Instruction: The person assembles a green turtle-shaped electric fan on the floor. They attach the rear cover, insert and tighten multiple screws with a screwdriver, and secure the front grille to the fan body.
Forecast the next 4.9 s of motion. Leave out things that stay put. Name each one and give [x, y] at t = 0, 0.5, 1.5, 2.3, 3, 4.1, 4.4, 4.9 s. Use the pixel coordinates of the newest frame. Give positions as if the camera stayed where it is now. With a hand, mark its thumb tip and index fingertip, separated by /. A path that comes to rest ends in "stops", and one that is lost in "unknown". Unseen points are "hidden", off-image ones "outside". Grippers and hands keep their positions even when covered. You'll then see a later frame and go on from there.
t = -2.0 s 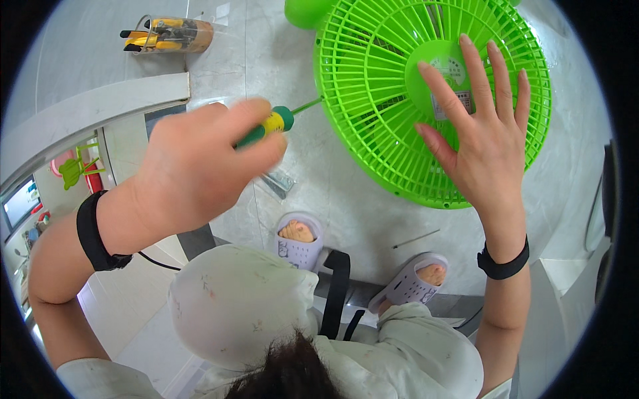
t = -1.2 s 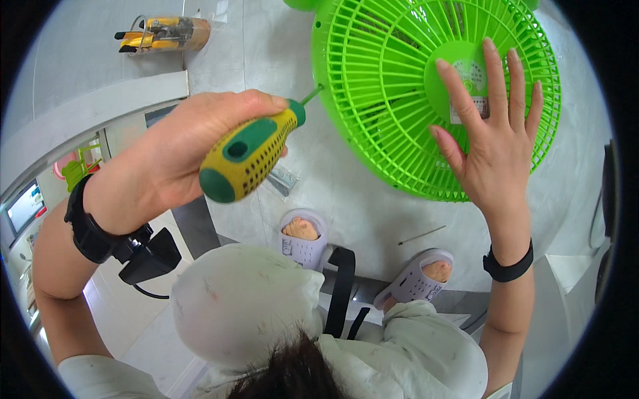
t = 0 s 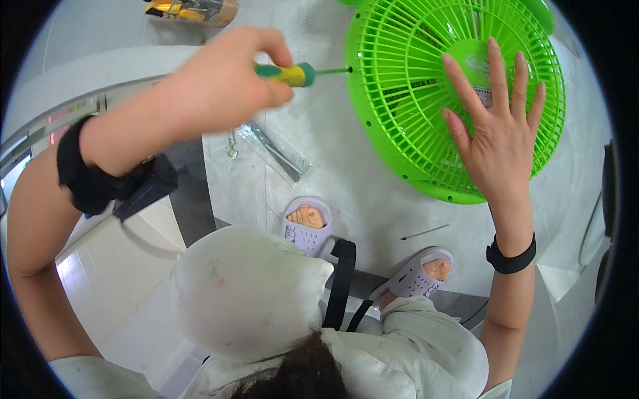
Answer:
yellow and green screwdriver: [292, 75] [241, 20] hidden hidden hidden outside outside outside
left hand: [279, 97]/[280, 75] [238, 25]/[233, 15] outside outside [261, 18]/outside outside outside outside
right hand: [454, 107]/[447, 62] [457, 114]/[452, 66] [456, 129]/[455, 79] [457, 130]/[464, 93] [460, 131]/[469, 87] [458, 126]/[465, 80] [458, 126]/[466, 83] [460, 131]/[474, 92]

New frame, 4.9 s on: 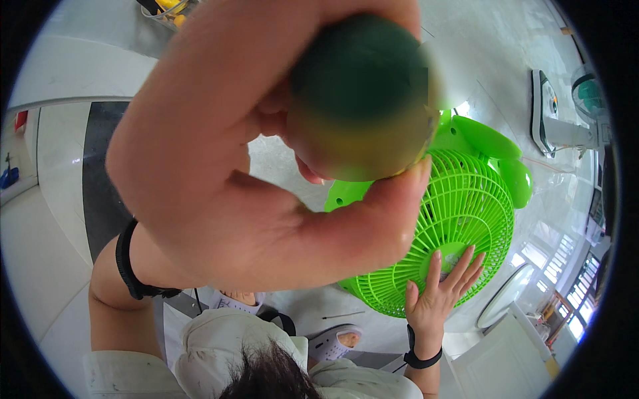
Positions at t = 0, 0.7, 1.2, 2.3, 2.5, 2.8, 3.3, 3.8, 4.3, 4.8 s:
yellow and green screwdriver: [361, 100] [320, 159] [385, 197] [386, 141] [387, 151] [350, 130] [404, 150] [410, 154] [390, 143] [417, 143]
left hand: [326, 160]/[372, 13] [301, 192]/[324, 72] [350, 193]/[400, 123] [371, 146]/[350, 118] [395, 164]/[383, 125] [355, 122]/[323, 110] [415, 136]/[420, 100] [395, 154]/[419, 134] [412, 102]/[412, 77] [398, 136]/[422, 140]
right hand: [408, 279]/[431, 249] [408, 281]/[430, 250] [408, 280]/[430, 249] [398, 268]/[419, 239] [394, 267]/[420, 237] [392, 267]/[420, 237] unknown

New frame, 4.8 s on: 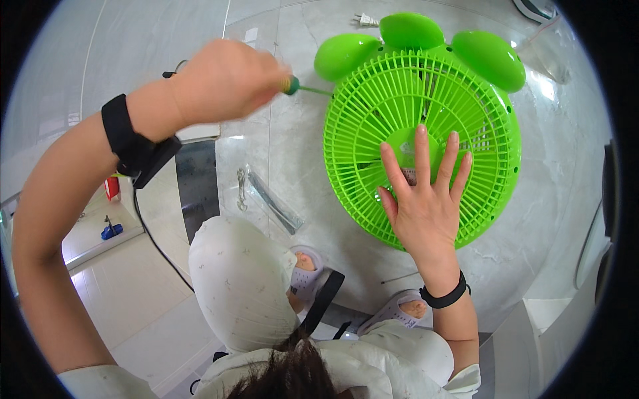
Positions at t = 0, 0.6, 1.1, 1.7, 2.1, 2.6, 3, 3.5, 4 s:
yellow and green screwdriver: [287, 84] [291, 84] [283, 79] [281, 73] [281, 71] [283, 72] [286, 79] [285, 78] [238, 187]
left hand: [269, 89]/[284, 80] [279, 85]/[286, 69] [279, 81]/[285, 71] [277, 64]/[270, 39] [273, 43]/[258, 39] [275, 48]/[264, 40] [263, 92]/[275, 76] [282, 82]/[271, 76] [232, 187]/[228, 176]

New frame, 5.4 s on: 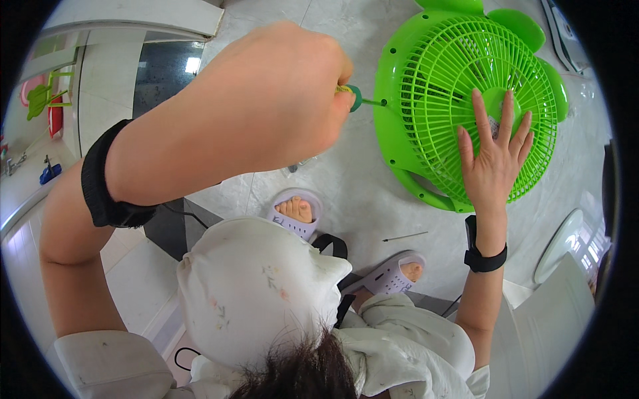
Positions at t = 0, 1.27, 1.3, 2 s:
yellow and green screwdriver: [351, 97] [366, 55] [371, 85] [357, 84]
left hand: [334, 99]/[322, 92] [401, 95]/[382, 66] [401, 87]/[374, 57] [306, 86]/[334, 53]

